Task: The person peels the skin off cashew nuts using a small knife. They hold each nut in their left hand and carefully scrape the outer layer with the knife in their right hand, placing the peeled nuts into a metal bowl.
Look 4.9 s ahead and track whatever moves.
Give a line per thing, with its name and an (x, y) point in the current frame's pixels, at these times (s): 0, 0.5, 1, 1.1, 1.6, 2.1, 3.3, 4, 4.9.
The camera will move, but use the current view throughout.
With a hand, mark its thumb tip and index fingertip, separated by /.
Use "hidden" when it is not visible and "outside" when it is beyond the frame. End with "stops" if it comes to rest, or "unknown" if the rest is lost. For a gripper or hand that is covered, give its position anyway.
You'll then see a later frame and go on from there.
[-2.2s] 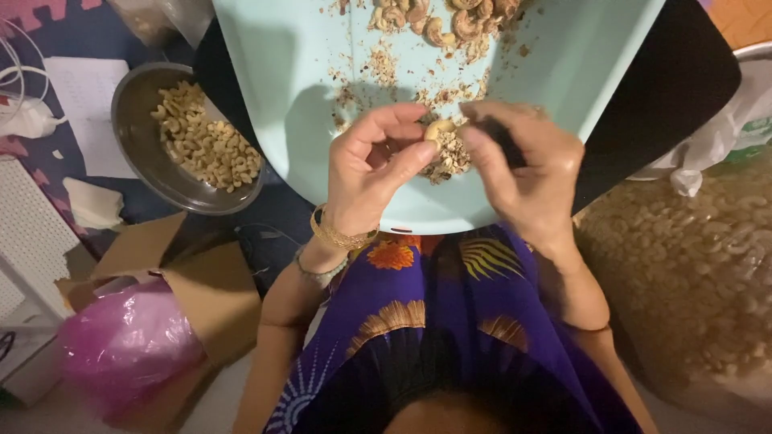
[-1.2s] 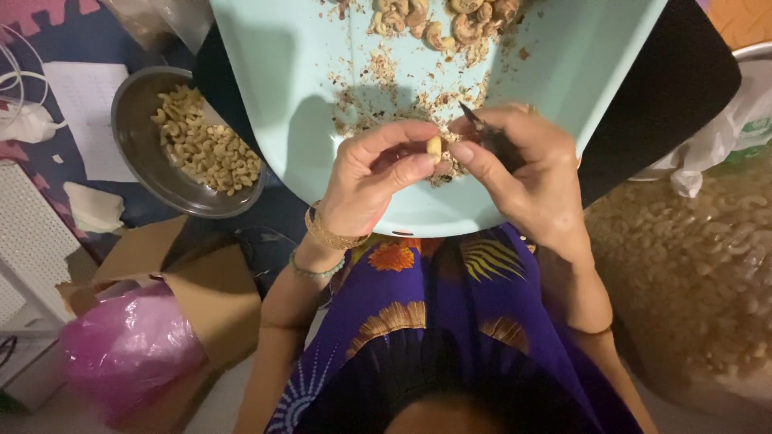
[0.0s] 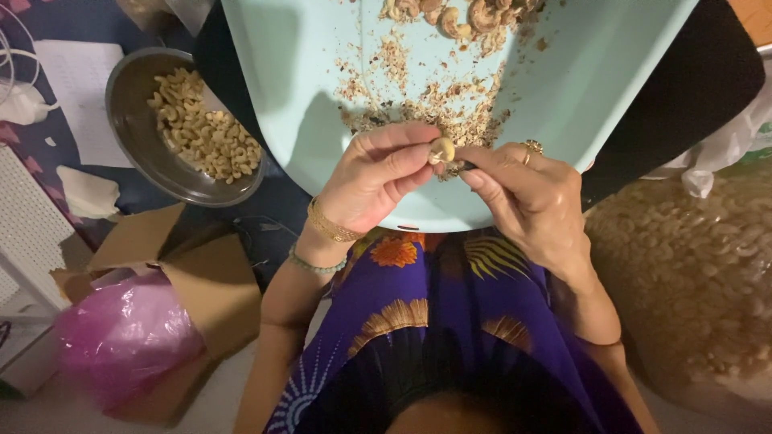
small black-handled knife: (466, 166) (450, 166) (441, 172) (438, 174) (439, 174) (429, 165) (439, 156) (468, 141) (466, 175)
cashew nut: (442, 149) (425, 155) (413, 158) (412, 158) (412, 159) (403, 152) (397, 144) (413, 160) (409, 154)
left hand: (419, 154)/(431, 131) (406, 166)/(417, 136) (406, 173)/(410, 143) (402, 173)/(407, 144) (406, 174)/(409, 143) (389, 169)/(403, 141) (388, 156)/(400, 125) (404, 170)/(407, 139) (400, 162)/(402, 134)
right hand: (469, 170)/(456, 153) (454, 170)/(437, 156) (443, 175)/(427, 157) (439, 176)/(423, 157) (439, 175)/(426, 158) (438, 164)/(427, 149) (450, 161)/(443, 143) (419, 151)/(415, 152) (405, 171)/(413, 155)

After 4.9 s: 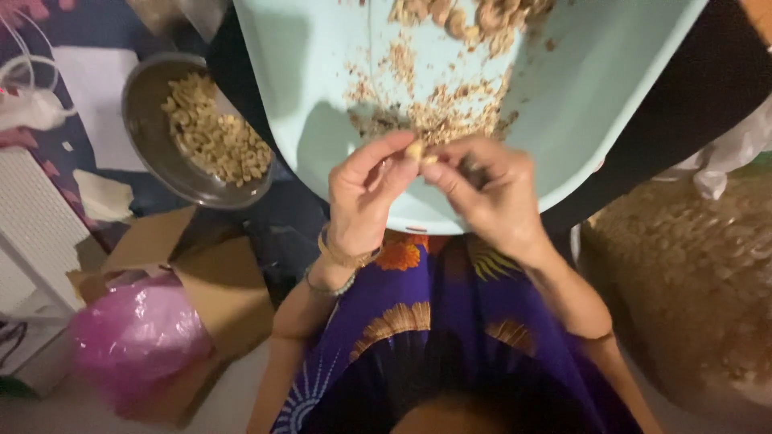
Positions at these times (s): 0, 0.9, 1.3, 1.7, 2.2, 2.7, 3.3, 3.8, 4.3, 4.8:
small black-handled knife: (475, 172) (525, 153) (537, 163) (534, 165) (522, 129) (511, 126) (483, 137) (461, 143) (461, 146) (471, 139)
cashew nut: hidden hidden hidden hidden (453, 34) (464, 120) (441, 110) (432, 108) (434, 111) (432, 122)
left hand: (409, 160)/(411, 132) (173, 91)/(104, 66) outside outside (435, 52)/(452, 25) (457, 131)/(469, 105) (430, 123)/(431, 101) (422, 123)/(423, 107) (425, 123)/(425, 107) (420, 130)/(420, 116)
right hand: (414, 169)/(423, 153) (513, 118)/(485, 105) (554, 121)/(500, 103) (546, 120)/(497, 107) (516, 124)/(489, 102) (478, 130)/(473, 118) (490, 147)/(473, 123) (471, 155)/(465, 131) (469, 156)/(462, 134) (479, 150)/(474, 130)

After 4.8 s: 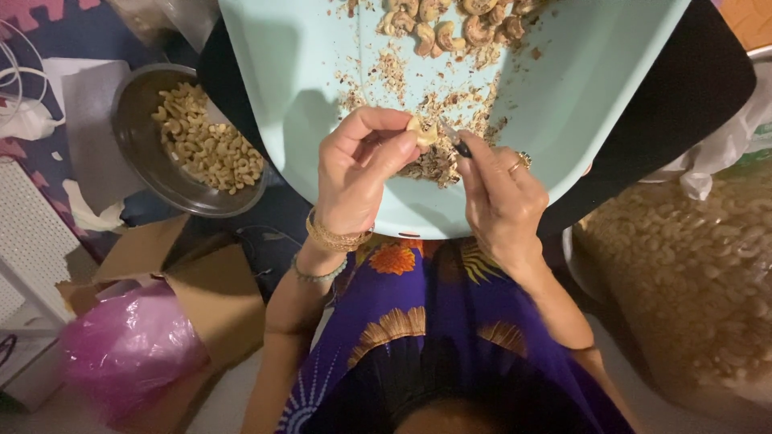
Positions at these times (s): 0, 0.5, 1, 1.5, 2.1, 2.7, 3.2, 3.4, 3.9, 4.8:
small black-handled knife: (462, 147) (485, 157) (513, 156) (497, 154) (491, 158) (483, 148) (469, 160) (449, 165) (443, 164) (452, 158)
cashew nut: (422, 131) (448, 151) (449, 159) (442, 153) (446, 152) (434, 150) (425, 139) (424, 132) (427, 130) (426, 137)
left hand: (411, 140)/(411, 126) (435, 152)/(452, 134) (435, 168)/(454, 162) (431, 161)/(439, 145) (438, 160)/(447, 138) (420, 158)/(421, 145) (412, 152)/(415, 134) (407, 151)/(407, 132) (409, 148)/(410, 138) (414, 158)/(416, 147)
right hand: (470, 158)/(464, 138) (441, 169)/(457, 150) (465, 156)/(472, 143) (449, 162)/(457, 152) (441, 169)/(450, 164) (447, 157)/(451, 135) (467, 159)/(449, 147) (453, 171)/(438, 149) (444, 177)/(433, 155) (459, 168)/(446, 144)

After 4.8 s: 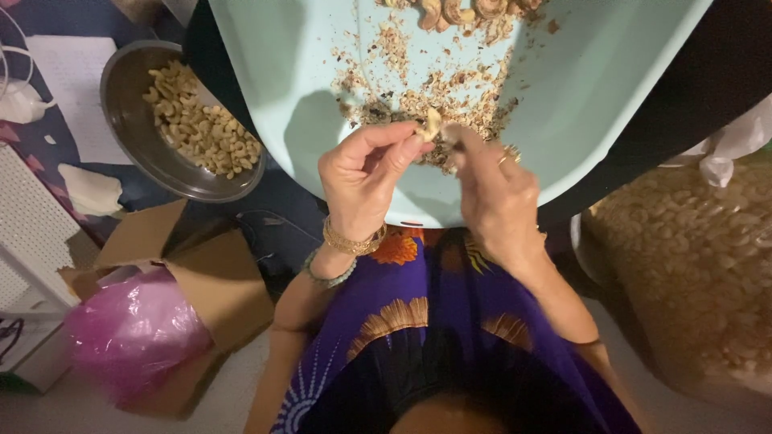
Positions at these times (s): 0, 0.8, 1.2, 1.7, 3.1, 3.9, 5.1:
small black-handled knife: (457, 146) (489, 131) (478, 145) (449, 155) (449, 161) stops
cashew nut: (429, 124) (439, 140) (428, 131) stops
left hand: (417, 147)/(418, 135) (425, 152)/(429, 133) (411, 145)/(412, 126) (412, 145)/(409, 123) (402, 146)/(402, 125) (410, 147)/(408, 136) (410, 148)/(407, 136)
right hand: (465, 157)/(451, 131) (455, 142)/(457, 134) (476, 152)/(458, 129) (452, 166)/(442, 144) (450, 171)/(436, 154) (448, 168)/(433, 152) (447, 167)/(438, 147)

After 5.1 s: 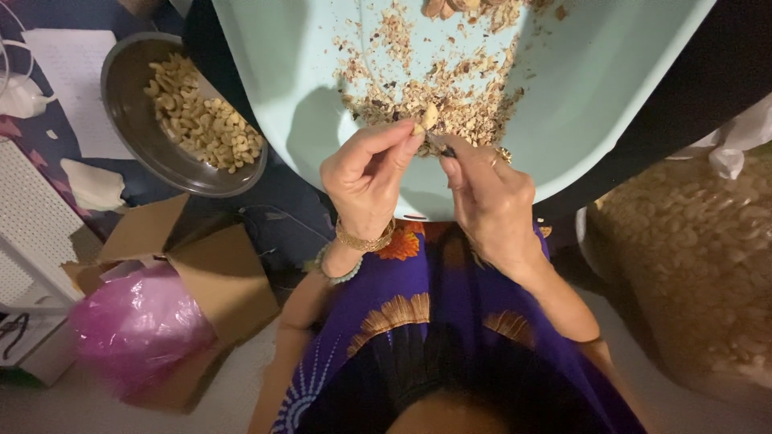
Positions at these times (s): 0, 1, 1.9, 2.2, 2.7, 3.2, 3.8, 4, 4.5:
small black-handled knife: (448, 151) (449, 150) (481, 138) (476, 139) (469, 131) (449, 147) (444, 152) (444, 152) (465, 135)
cashew nut: (426, 119) (423, 124) (424, 130) (427, 133) (425, 138) (419, 139) (421, 141) (419, 142) (416, 147)
left hand: (413, 139)/(410, 127) (409, 137)/(410, 118) (413, 140)/(414, 115) (416, 142)/(414, 115) (435, 161)/(422, 113) (400, 145)/(410, 119) (403, 150)/(407, 125) (407, 150)/(407, 128) (402, 156)/(406, 131)
right hand: (451, 159)/(442, 139) (452, 157)/(443, 138) (447, 141)/(449, 118) (440, 139)/(433, 136) (442, 137)/(437, 145) (449, 150)/(428, 134) (450, 162)/(439, 139) (450, 162)/(438, 142) (467, 140)/(445, 125)

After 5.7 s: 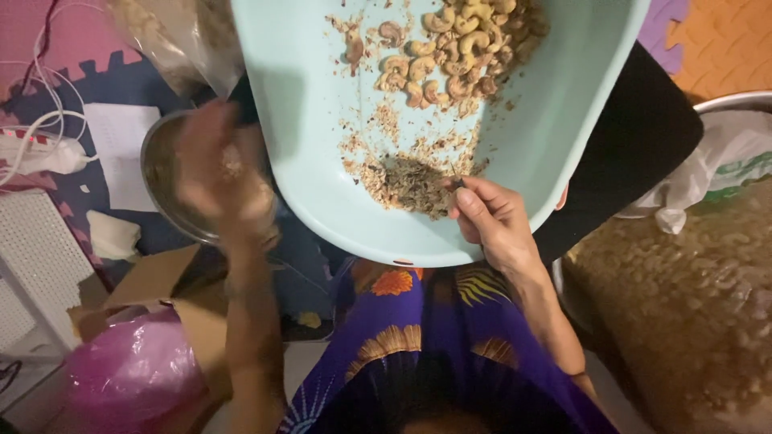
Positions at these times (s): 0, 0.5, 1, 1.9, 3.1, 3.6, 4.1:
small black-handled knife: (458, 184) (458, 183) (469, 171) (481, 158) (490, 150) (504, 160) (600, 135)
cashew nut: hidden hidden (427, 79) (434, 170) (452, 162) (469, 142) (565, 142)
light turquoise plastic basin: (428, 111) (428, 111) (428, 111) (428, 111) (428, 111) (428, 111) (396, 110)
left hand: (242, 125)/(226, 112) (440, 21)/(440, 4) (428, 83)/(431, 62) (416, 191)/(430, 167) (443, 185)/(452, 156) (334, 174)/(308, 142) (280, 178)/(254, 122)
right hand: (463, 194)/(442, 193) (461, 192)/(440, 182) (469, 182)/(457, 165) (449, 170)/(450, 161) (446, 158)/(454, 147) (480, 129)/(471, 119) (581, 134)/(575, 120)

